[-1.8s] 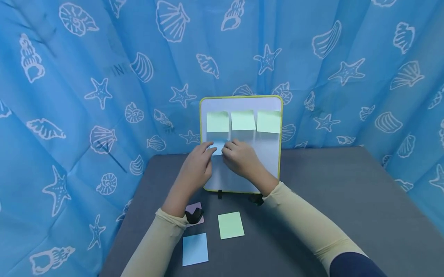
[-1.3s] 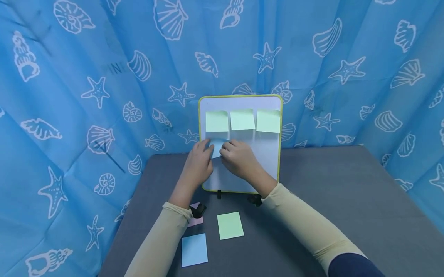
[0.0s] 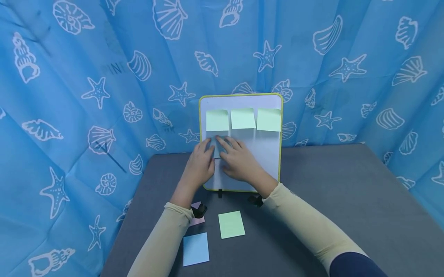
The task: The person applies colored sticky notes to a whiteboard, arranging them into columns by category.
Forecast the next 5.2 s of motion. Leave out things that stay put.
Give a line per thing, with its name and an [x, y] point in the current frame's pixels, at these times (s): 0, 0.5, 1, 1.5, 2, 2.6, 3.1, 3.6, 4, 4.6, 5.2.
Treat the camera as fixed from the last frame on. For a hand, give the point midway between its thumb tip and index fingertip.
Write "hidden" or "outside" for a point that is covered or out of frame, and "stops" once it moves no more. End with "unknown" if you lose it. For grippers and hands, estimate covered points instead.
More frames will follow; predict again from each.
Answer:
left hand: [219, 152] [219, 153] [218, 160] [208, 187] [196, 222] [202, 247] [201, 254] [202, 254] [201, 255] [200, 249] [200, 245]
right hand: [227, 163] [239, 163] [235, 172] [222, 197] [212, 221] [206, 245] [204, 255] [204, 256] [205, 255] [205, 250] [204, 244]

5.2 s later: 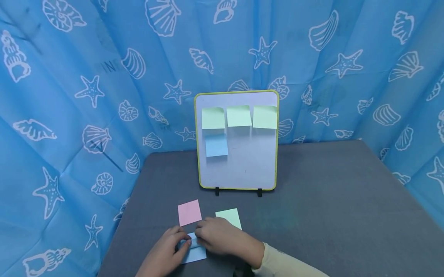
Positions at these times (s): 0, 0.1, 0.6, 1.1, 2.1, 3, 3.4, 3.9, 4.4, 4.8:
blue sticky note: [194, 240] [194, 240] [191, 239] [191, 237] [192, 232] [193, 225] [208, 201] [219, 185] [229, 169] [237, 154]
left hand: [197, 243] [196, 244] [191, 247] [199, 256] stops
right hand: [201, 242] [201, 242] [202, 237] [201, 234] [202, 228] [206, 221] [220, 204] [232, 187] [244, 172] [253, 159]

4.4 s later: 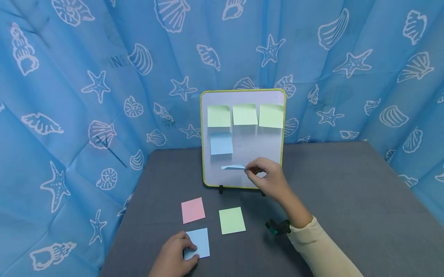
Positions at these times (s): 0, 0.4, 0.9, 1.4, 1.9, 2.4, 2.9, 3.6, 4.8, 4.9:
blue sticky note: [234, 167] [243, 153] [246, 137] [245, 136] [245, 138] [245, 139] stops
left hand: [203, 255] [204, 255] [213, 244] [221, 217] [229, 172] [241, 143] [242, 145] [244, 150] stops
right hand: [250, 171] [259, 158] [261, 144] [259, 144] [259, 145] [258, 146] [258, 147] [253, 151] [244, 139] [246, 139]

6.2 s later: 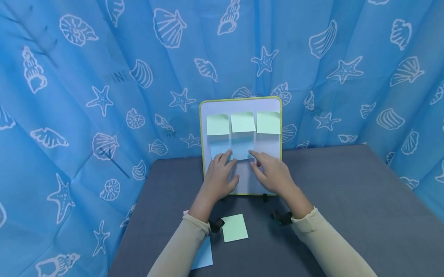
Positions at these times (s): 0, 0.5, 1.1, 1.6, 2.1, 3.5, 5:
left hand: [242, 168] [235, 192] [211, 221] [205, 238] [207, 249] [205, 255] [198, 249]
right hand: [254, 158] [243, 182] [225, 214] [213, 232] [210, 246] [208, 255] [204, 244]

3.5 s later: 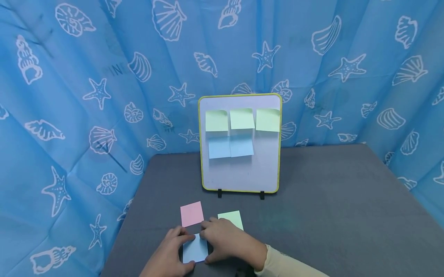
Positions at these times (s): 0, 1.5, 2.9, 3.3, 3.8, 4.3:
blue sticky note: [195, 249] [195, 242] [196, 235] [196, 232] [199, 226] [209, 206]
left hand: [202, 251] [194, 245] [205, 259] stops
right hand: [205, 251] [201, 240] [204, 232] [206, 229] [212, 222] [220, 208]

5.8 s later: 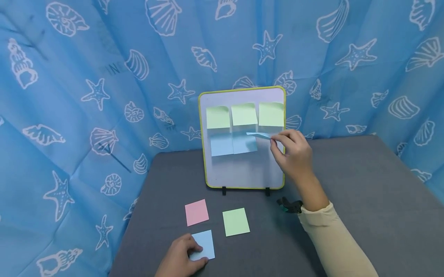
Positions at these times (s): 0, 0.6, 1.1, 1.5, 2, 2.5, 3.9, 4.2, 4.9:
blue sticky note: [259, 135] [267, 133] [270, 131] [269, 133] stops
left hand: [211, 258] [210, 258] [210, 257] [211, 255] [212, 226] [248, 193] [266, 138] [264, 138] [260, 138]
right hand: [277, 139] [281, 138] [283, 136] [281, 140] [280, 146] [277, 150] [275, 150] [270, 145] [268, 135]

